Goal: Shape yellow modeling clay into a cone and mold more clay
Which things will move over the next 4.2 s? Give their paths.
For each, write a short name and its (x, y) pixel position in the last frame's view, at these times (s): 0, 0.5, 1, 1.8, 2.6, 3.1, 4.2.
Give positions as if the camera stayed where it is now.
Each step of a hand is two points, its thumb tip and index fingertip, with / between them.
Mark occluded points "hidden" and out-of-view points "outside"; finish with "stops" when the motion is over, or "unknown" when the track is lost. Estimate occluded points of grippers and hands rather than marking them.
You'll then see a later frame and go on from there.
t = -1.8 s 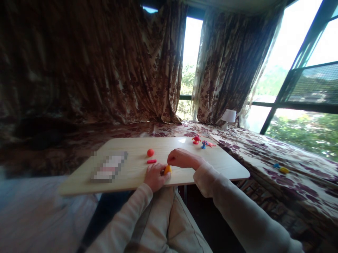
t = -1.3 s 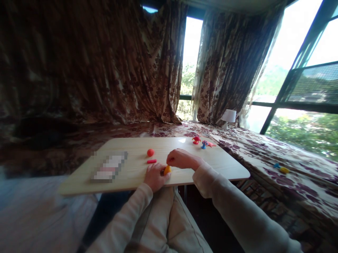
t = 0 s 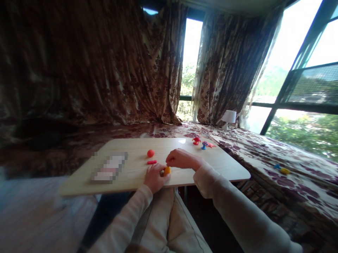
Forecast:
right hand: (170, 164)/(168, 166) (171, 162)/(168, 166) (170, 164)/(168, 167) (170, 164)/(167, 167) (173, 163)/(164, 164) (169, 164)/(165, 166) (175, 169)/(172, 172)

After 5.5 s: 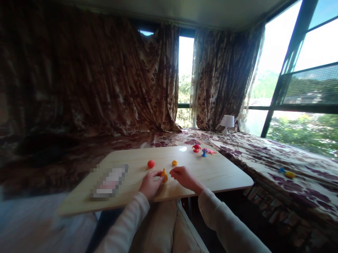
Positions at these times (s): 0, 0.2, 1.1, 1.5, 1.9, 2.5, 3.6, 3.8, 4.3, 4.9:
right hand: (172, 174)/(168, 178) (173, 177)/(168, 178) (169, 175)/(168, 181) (166, 175)/(166, 178) (170, 175)/(166, 176) (170, 173)/(166, 171) (165, 172)/(162, 174) (165, 171)/(162, 172) (166, 168)/(163, 171) (165, 168)/(163, 171)

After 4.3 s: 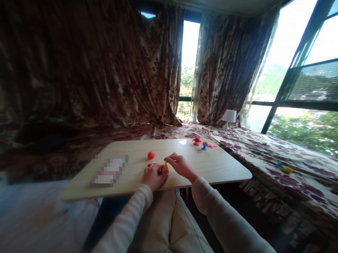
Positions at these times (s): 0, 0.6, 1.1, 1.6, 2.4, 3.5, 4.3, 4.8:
right hand: (166, 159)/(163, 162) (165, 159)/(163, 162) (165, 163)/(164, 165) (166, 160)/(163, 160) (165, 162)/(165, 165) (170, 164)/(169, 168) (167, 164)/(167, 167) (168, 163)/(167, 165)

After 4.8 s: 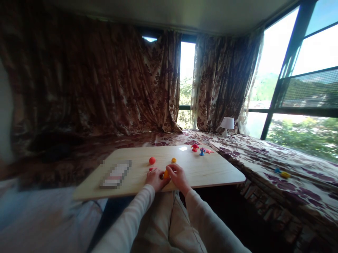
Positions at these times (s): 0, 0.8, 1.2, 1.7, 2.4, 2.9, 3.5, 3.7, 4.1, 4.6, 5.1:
yellow clay cone: (166, 175) (165, 172) (165, 171) (165, 171) (164, 173) (165, 173) (166, 173) (165, 173) (164, 171) (167, 168) (167, 173)
left hand: (169, 177)/(165, 178) (166, 176)/(166, 172) (166, 176)/(165, 172) (166, 172)/(165, 173) (166, 174)/(166, 174) (167, 176)/(166, 174) (167, 176)/(166, 174) (167, 176)/(166, 174) (167, 172)/(166, 170) (168, 172)/(168, 164) (167, 175)/(167, 170)
right hand: (168, 166)/(166, 169) (168, 169)/(166, 170) (167, 167)/(167, 166) (169, 168)/(168, 169) (165, 166)/(164, 167) (169, 162)/(165, 165) (166, 166)/(166, 170) (169, 164)/(167, 168) (177, 160)/(173, 163) stops

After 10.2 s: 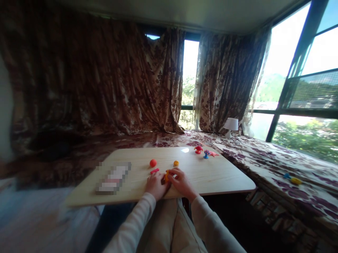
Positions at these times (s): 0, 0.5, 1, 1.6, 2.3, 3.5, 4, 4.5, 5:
right hand: (168, 175)/(165, 173) (169, 174)/(166, 174) (168, 173)/(166, 174) (169, 172)/(167, 176) (169, 175)/(166, 173) (169, 173)/(167, 174) (171, 168)/(167, 170) (169, 171)/(167, 172) (172, 168)/(169, 173)

